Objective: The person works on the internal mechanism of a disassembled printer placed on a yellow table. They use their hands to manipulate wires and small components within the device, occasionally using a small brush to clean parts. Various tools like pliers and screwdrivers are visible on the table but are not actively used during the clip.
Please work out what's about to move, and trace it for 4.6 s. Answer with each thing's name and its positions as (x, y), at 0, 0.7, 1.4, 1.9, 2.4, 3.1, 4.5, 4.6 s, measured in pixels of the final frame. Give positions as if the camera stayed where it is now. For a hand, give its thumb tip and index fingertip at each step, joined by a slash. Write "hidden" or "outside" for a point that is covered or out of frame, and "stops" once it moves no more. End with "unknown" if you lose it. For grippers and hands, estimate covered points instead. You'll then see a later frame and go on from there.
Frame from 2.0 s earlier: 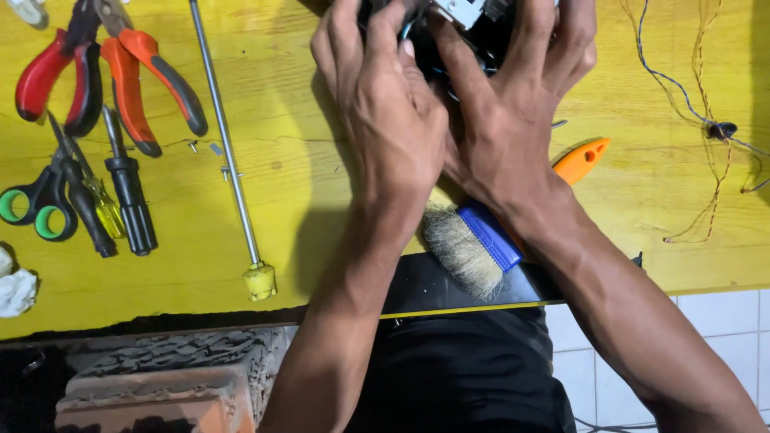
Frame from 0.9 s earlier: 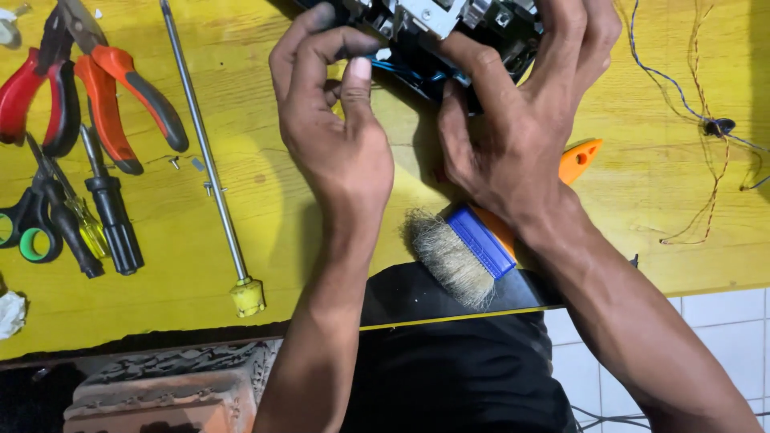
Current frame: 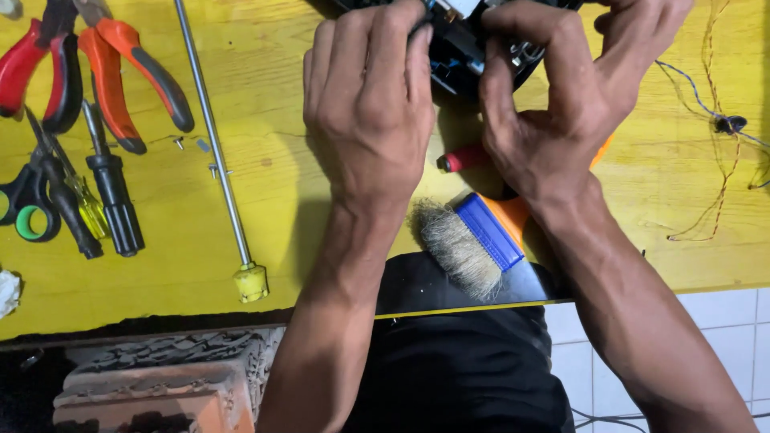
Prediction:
blue and black wire with white connector: (428, 29) (424, 21) (409, 15) hidden hidden (427, 53) (437, 54) (444, 53)
left hand: (422, 14)/(417, 11) (416, 36)/(417, 18) (388, 8)/outside unknown
right hand: (517, 39)/(500, 26) (509, 42)/(497, 26) (509, 42)/(495, 28) (495, 42)/(493, 24) (462, 59)/outside (458, 56)/outside (462, 83)/(455, 15) (460, 76)/(456, 12)

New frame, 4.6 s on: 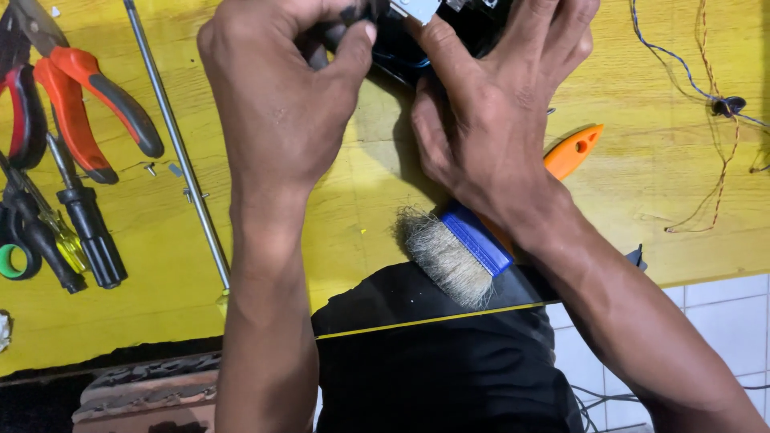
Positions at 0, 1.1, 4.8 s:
blue and black wire with white connector: (403, 60) (387, 55) hidden
left hand: (367, 21)/(368, 38) (348, 16)/(359, 23) (337, 24)/(336, 17)
right hand: (426, 81)/(416, 13) (452, 70)/(438, 17) unknown

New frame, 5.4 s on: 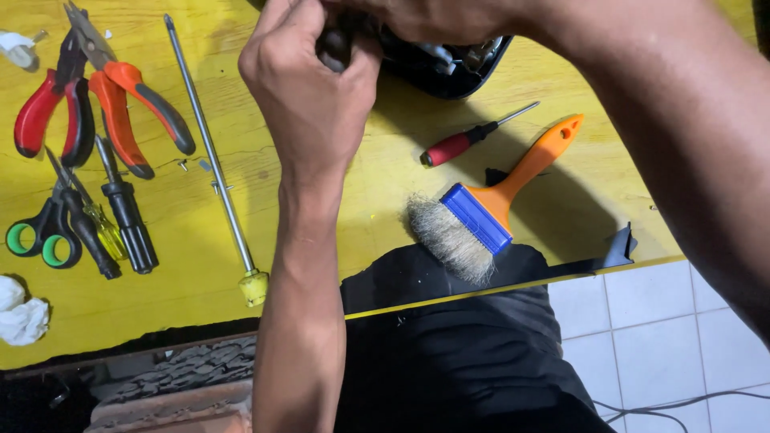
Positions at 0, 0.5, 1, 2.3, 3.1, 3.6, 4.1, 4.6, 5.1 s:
blue and black wire with white connector: hidden hidden (397, 67) (400, 66) (392, 65) (383, 65) (382, 61) (376, 55) (370, 49)
left hand: (348, 34)/(342, 48) (356, 48)/(346, 32) (358, 36)/(367, 21) (350, 32)/(361, 9) (370, 41)/(373, 24) (372, 46)/(368, 20) (371, 45)/(368, 18) (372, 49)/(371, 25) (377, 68)/(376, 25)

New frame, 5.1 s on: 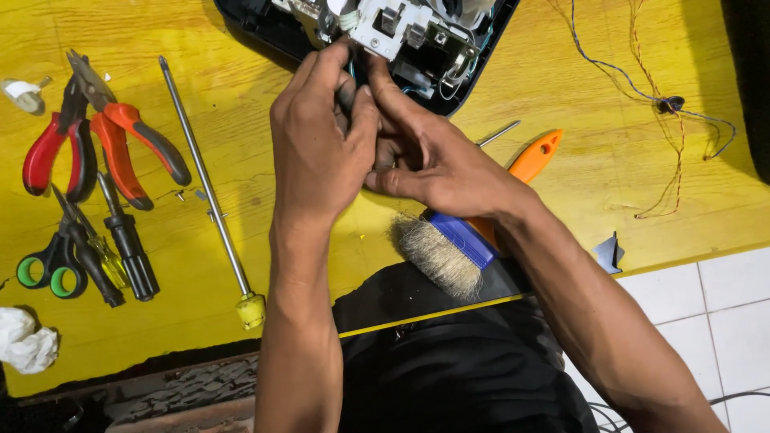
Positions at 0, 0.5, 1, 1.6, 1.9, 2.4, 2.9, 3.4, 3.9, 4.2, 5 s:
left hand: (359, 89)/(356, 50) (367, 95)/(354, 62) (364, 93)/(370, 70) (360, 90)/(363, 89) (354, 96)/(341, 105) (366, 99)/(361, 106) (358, 82)/(366, 44) (358, 61)/(360, 50) (358, 67)/(356, 52) (366, 73)/(361, 57) (361, 73)/(359, 45)
right hand: (368, 184)/(369, 54) (375, 186)/(368, 60) (363, 183)/(368, 56) (360, 183)/(366, 54) (357, 178)/(366, 55) (353, 168)/(372, 48) (362, 172)/(367, 49) (368, 163)/(368, 47) (390, 154)/(377, 64) (392, 125)/(385, 94) (378, 49)/(437, 9)

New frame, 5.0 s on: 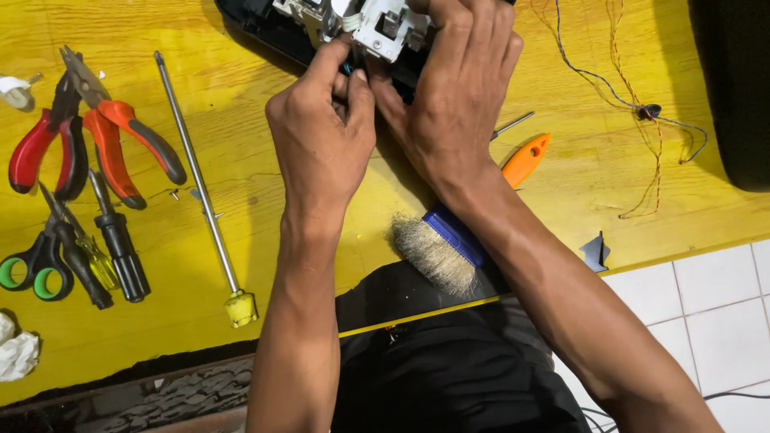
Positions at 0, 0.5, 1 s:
right hand: (377, 51)/(434, 13) (362, 43)/outside (367, 38)/outside

